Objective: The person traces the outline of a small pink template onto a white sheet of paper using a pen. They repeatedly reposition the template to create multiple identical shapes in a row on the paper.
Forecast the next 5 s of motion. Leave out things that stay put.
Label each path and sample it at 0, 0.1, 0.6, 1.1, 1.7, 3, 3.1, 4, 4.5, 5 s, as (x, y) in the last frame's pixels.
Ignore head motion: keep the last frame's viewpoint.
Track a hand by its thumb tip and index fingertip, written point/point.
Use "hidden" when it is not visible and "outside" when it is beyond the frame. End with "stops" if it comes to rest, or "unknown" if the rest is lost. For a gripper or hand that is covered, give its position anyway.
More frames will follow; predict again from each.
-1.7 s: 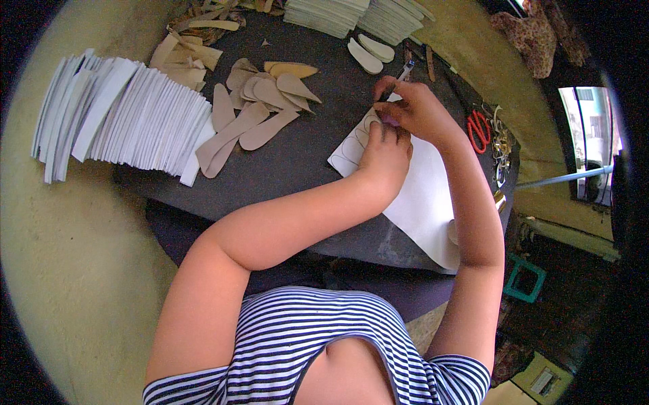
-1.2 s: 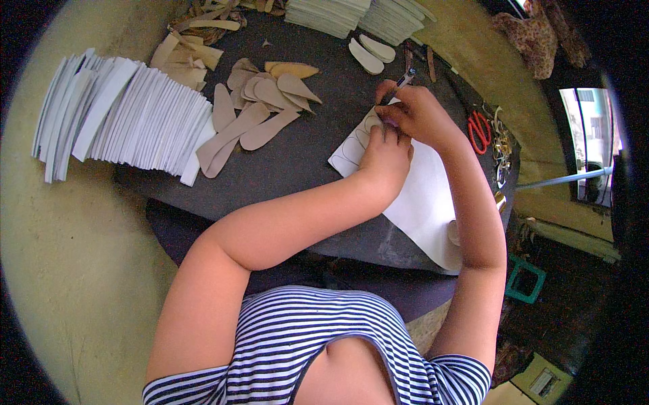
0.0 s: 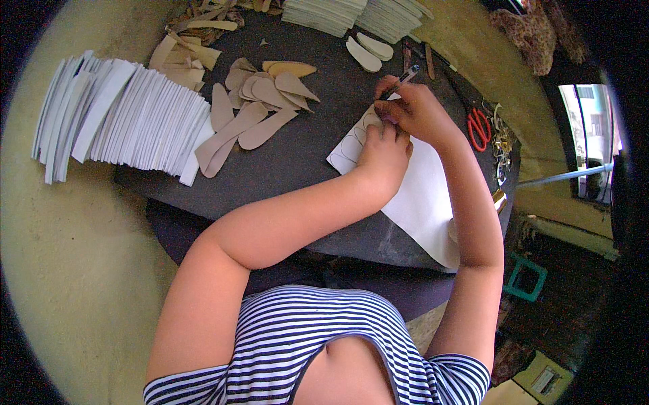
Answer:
clear ballpoint pen: (398, 85) (399, 84) (399, 84) (403, 85) (414, 89) (426, 113) (425, 115) (430, 119) (428, 132) (426, 140)
left hand: (393, 159)/(400, 140) (393, 160)/(400, 140) (393, 159)/(398, 141) (391, 160)/(395, 140) (386, 167)/(396, 139) (376, 162)/(392, 132) (376, 162)/(392, 132) (376, 154)/(390, 130) (375, 145)/(388, 129) (374, 143)/(387, 125)
right hand: (381, 104)/(385, 95) (382, 104)/(385, 95) (383, 104)/(385, 97) (383, 105)/(384, 94) (391, 108)/(394, 102) (404, 121)/(407, 117) (404, 123)/(407, 119) (405, 130)/(410, 127) (403, 137)/(406, 134) (398, 143)/(403, 138)

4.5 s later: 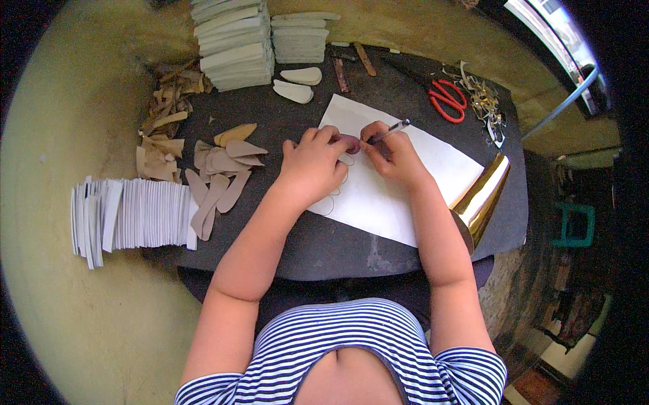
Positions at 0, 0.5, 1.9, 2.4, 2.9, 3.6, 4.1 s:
clear ballpoint pen: (387, 132) (387, 141) (385, 144) (381, 152) (382, 150) (380, 156) (380, 163)
left hand: (338, 166)/(348, 146) (337, 165)/(345, 142) (335, 162)/(348, 141) (328, 154)/(348, 139) (330, 151)/(351, 141) (328, 152)/(349, 127) (330, 154)/(348, 123)
right hand: (364, 147)/(366, 143) (361, 155)/(362, 150) (360, 156)/(362, 149) (358, 159)/(357, 150) stops

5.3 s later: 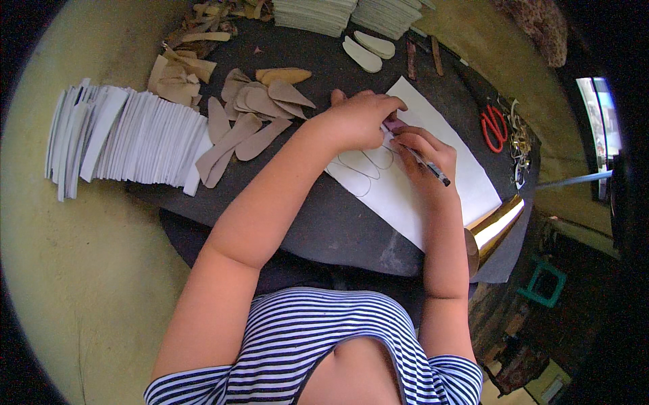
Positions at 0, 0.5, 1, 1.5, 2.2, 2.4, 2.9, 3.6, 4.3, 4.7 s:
clear ballpoint pen: (423, 162) (416, 159) (415, 160) (427, 159) (441, 139) (449, 137) (481, 143) (452, 147) (412, 137) (415, 130)
small pink template: (393, 125) (391, 123) (387, 122) (391, 123) (391, 127) (390, 126) (388, 124) (380, 93) (391, 114) (396, 108)
left hand: (374, 133)/(399, 109) (375, 133)/(401, 109) (372, 132)/(400, 108) (368, 131)/(398, 108) (369, 129)/(394, 107) (371, 130)/(394, 107) (395, 140)/(401, 115) (383, 92)/(377, 72) (374, 102)/(381, 89) (387, 116)/(391, 99)
right hand: (398, 146)/(399, 139) (398, 149)/(393, 132) (397, 142)/(395, 132) (400, 147)/(402, 139) (414, 146)/(416, 138) (420, 138)/(423, 133) (444, 130)/(451, 126) (443, 126)/(447, 111) (400, 133)/(408, 112) (407, 127)/(413, 107)

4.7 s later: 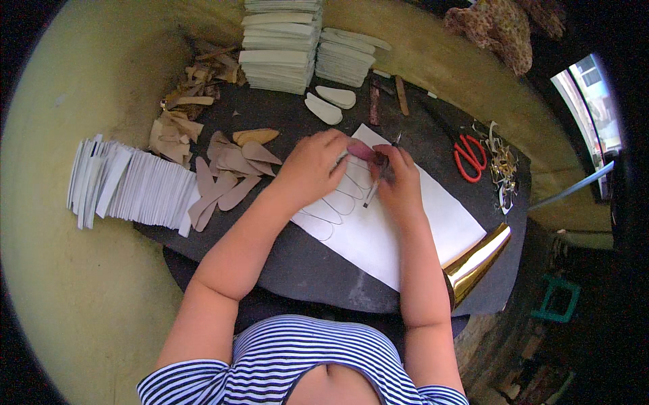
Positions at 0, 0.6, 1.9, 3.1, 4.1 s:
clear ballpoint pen: (381, 171) (400, 158) (390, 169) (393, 180) (388, 185)
left hand: (348, 162)/(352, 145) (352, 225)/(350, 181) (336, 146)/(352, 131) (337, 167)/(357, 143) (346, 179)/(356, 142)
right hand: (374, 169)/(377, 150) (393, 141)/(394, 136) (385, 155)/(384, 142) (387, 173)/(383, 158) (381, 175)/(377, 161)

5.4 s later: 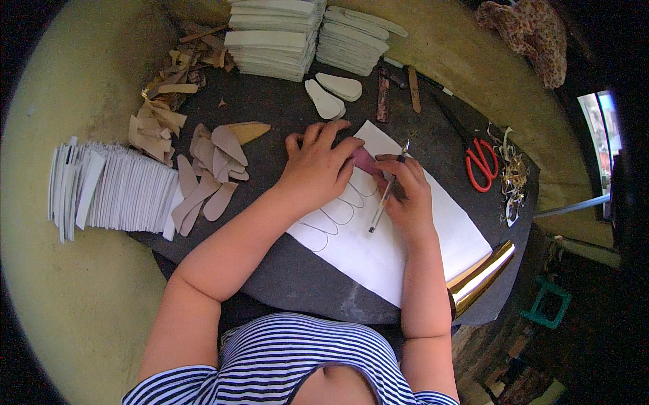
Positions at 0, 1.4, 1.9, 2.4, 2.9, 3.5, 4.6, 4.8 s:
clear ballpoint pen: (389, 186) (388, 186) (387, 184) (385, 184) (383, 180) (383, 180) (393, 184) (408, 188)
left hand: (347, 164)/(357, 142) (367, 204)/(364, 164) (366, 208)/(363, 170) (357, 180)/(350, 146) (312, 105)/(307, 90) (308, 94)/(309, 93) (370, 202)/(372, 171) (377, 213)/(376, 170)
right hand: (382, 181)/(378, 164) (384, 182)/(378, 164) (386, 185)/(377, 161) (385, 184)/(379, 162) (383, 181)/(376, 161) (381, 174)/(376, 159) (387, 170)/(381, 157) (398, 165)/(394, 148)

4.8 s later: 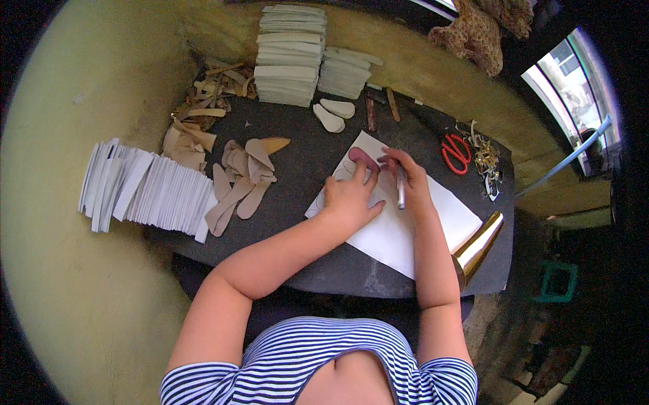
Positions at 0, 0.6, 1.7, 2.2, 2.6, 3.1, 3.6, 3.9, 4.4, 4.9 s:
clear ballpoint pen: (400, 180) (387, 129) (358, 135) (357, 134) (360, 136) (362, 132) (362, 134) (366, 134) (369, 128) (372, 125)
left hand: (378, 206)/(372, 172) (391, 216)/(377, 172) (390, 212)/(380, 177) (389, 209)/(379, 174) (389, 211)/(379, 177) (387, 213)/(379, 176) stops
right hand: (388, 163)/(384, 151) (363, 143)/(362, 134) (358, 161)/(363, 152) (355, 160)/(364, 151) (357, 161)/(363, 151) (356, 160)/(359, 149) (355, 155)/(357, 148) (357, 155)/(359, 148) (356, 152)/(360, 147) (359, 147)/(363, 144)

